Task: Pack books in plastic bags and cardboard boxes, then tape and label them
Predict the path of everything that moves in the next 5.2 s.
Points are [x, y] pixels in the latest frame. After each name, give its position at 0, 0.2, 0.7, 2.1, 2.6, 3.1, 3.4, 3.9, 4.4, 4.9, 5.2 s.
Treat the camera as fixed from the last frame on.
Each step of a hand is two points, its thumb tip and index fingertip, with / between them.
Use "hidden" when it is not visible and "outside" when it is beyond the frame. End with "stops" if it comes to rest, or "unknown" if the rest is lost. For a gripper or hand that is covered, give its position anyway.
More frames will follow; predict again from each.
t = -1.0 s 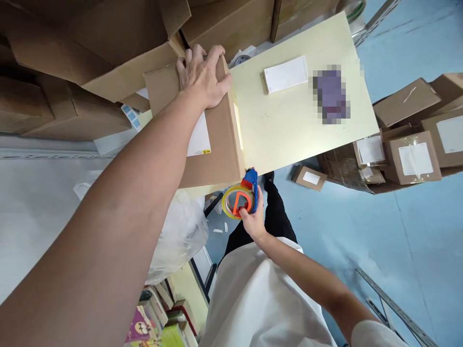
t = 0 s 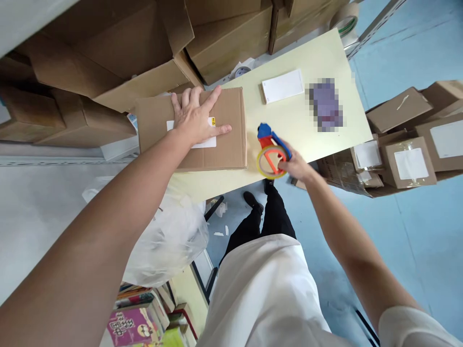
taped cardboard box: [192, 130] [192, 131] [202, 133] [207, 140] [202, 140] [198, 140] [194, 140] [203, 139] [202, 141] [200, 149] [211, 146]
orange and blue tape dispenser with yellow tape: [272, 155] [256, 192] [259, 112] [273, 133] [266, 115] [268, 141] [270, 164] hidden hidden hidden hidden
left hand: [229, 131]/[215, 93] [229, 132]/[211, 96] [198, 120]/[171, 88] [189, 139]/[153, 111] unknown
right hand: [275, 166]/[273, 141] [262, 202]/[264, 173] [260, 124]/[258, 107] [277, 146]/[274, 125] [270, 119]/[264, 102] unknown

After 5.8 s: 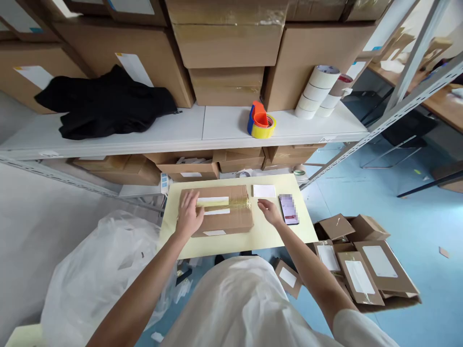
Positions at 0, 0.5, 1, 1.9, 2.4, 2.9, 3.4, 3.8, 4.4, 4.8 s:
white shipping label: [264, 191] [264, 195] [267, 181] [264, 185] [258, 182] [255, 177] [249, 197] [217, 219] [198, 234] [185, 239]
left hand: [203, 207]/[201, 193] [247, 200]/[245, 190] [261, 182]/[258, 177] [266, 180]/[265, 185] [264, 181]/[262, 186] [260, 169]/[259, 173] [239, 201]/[236, 199] [209, 233]/[211, 230] [195, 247]/[197, 248] [186, 256]/[190, 256]
right hand: [258, 206]/[256, 200] [268, 207]/[262, 199] [271, 192]/[266, 188] [272, 186]/[270, 191] [272, 187]/[270, 191] [271, 193]/[272, 179] [253, 206]/[257, 192] [220, 236]/[213, 228] [203, 252]/[195, 247] [190, 262]/[189, 254]

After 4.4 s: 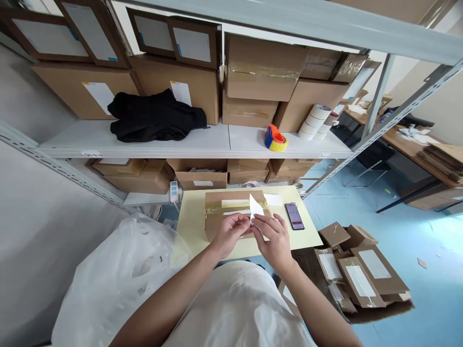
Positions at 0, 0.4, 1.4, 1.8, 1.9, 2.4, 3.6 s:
white shipping label: [255, 209] [244, 214] [232, 226] [248, 210] [257, 204] [263, 204] [246, 210]
label backing paper: hidden hidden [225, 210] [215, 204] [203, 197] [182, 176] hidden
left hand: [251, 221]/[249, 225] [246, 227]/[242, 232] [209, 226]/[209, 231] [194, 198]/[195, 201] [192, 189]/[194, 192] [196, 175]/[195, 171] [228, 214]/[224, 212]
right hand: [254, 227]/[249, 223] [245, 236]/[243, 230] [252, 228]/[253, 233] [269, 219]/[269, 221] [275, 218]/[275, 220] [273, 212]/[272, 214] [257, 211]/[258, 217]

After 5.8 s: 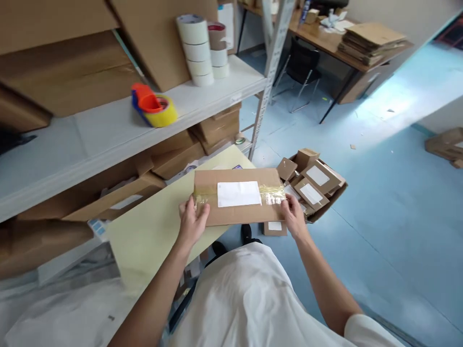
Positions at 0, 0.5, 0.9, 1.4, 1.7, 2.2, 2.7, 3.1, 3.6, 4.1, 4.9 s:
taped cardboard box: [239, 196] [326, 169] [271, 150] stops
white shipping label: [239, 194] [348, 142] [323, 143] hidden hidden hidden hidden hidden hidden hidden hidden
purple children's book: outside outside outside outside outside outside outside outside outside outside [179, 231]
right hand: [282, 201]/[281, 196] [368, 176]/[398, 167] [280, 192]/[288, 176] [160, 307]/[149, 313] outside outside outside outside outside outside [176, 200]/[180, 206]

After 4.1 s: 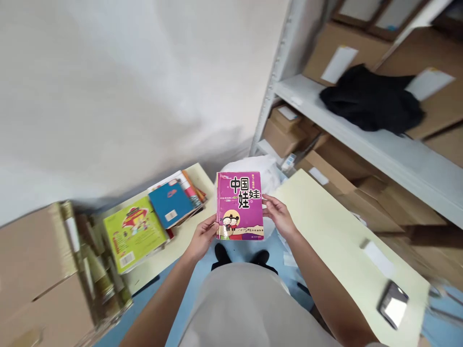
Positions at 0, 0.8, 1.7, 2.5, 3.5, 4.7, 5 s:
purple children's book: [240, 205] [371, 253] [366, 247] [374, 241] [374, 247] [380, 232] [365, 228]
left hand: [221, 224]/[225, 212] [346, 257]/[337, 252] [338, 234]/[330, 232] [352, 237]/[341, 233] [346, 235]/[333, 225] [364, 229]/[352, 226] [350, 223]/[340, 220]
right hand: [267, 201]/[261, 196] [416, 253]/[393, 249] [400, 254]/[398, 242] [400, 234]/[395, 232] [431, 262]/[418, 246] [418, 253]/[408, 241] [394, 250]/[387, 234]

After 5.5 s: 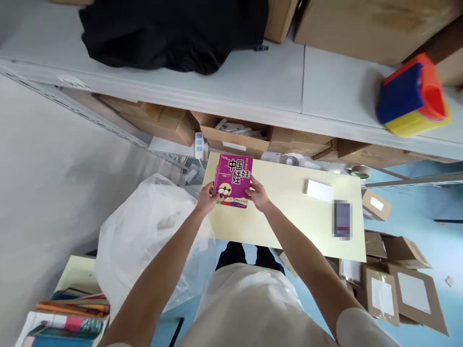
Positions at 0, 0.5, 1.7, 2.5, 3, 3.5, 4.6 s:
orange and blue tape dispenser with yellow tape: [412, 97] hidden [420, 121] [321, 220] stops
purple children's book: [233, 179] [224, 174] stops
large white plastic bag: [150, 246] [150, 246] [150, 246] [150, 246] [150, 246] [150, 246] [161, 232]
left hand: [220, 195]/[219, 185] [211, 189]/[211, 179] [432, 126]/[404, 122] [314, 237]/[314, 225] [292, 241]/[293, 229] [226, 268]/[227, 254] [151, 254]/[147, 229]
right hand: [244, 191]/[247, 173] [231, 183]/[234, 170] [454, 126]/[432, 126] [326, 229]/[329, 222] [324, 247]/[330, 236] [279, 255]/[278, 249] [172, 225]/[171, 212]

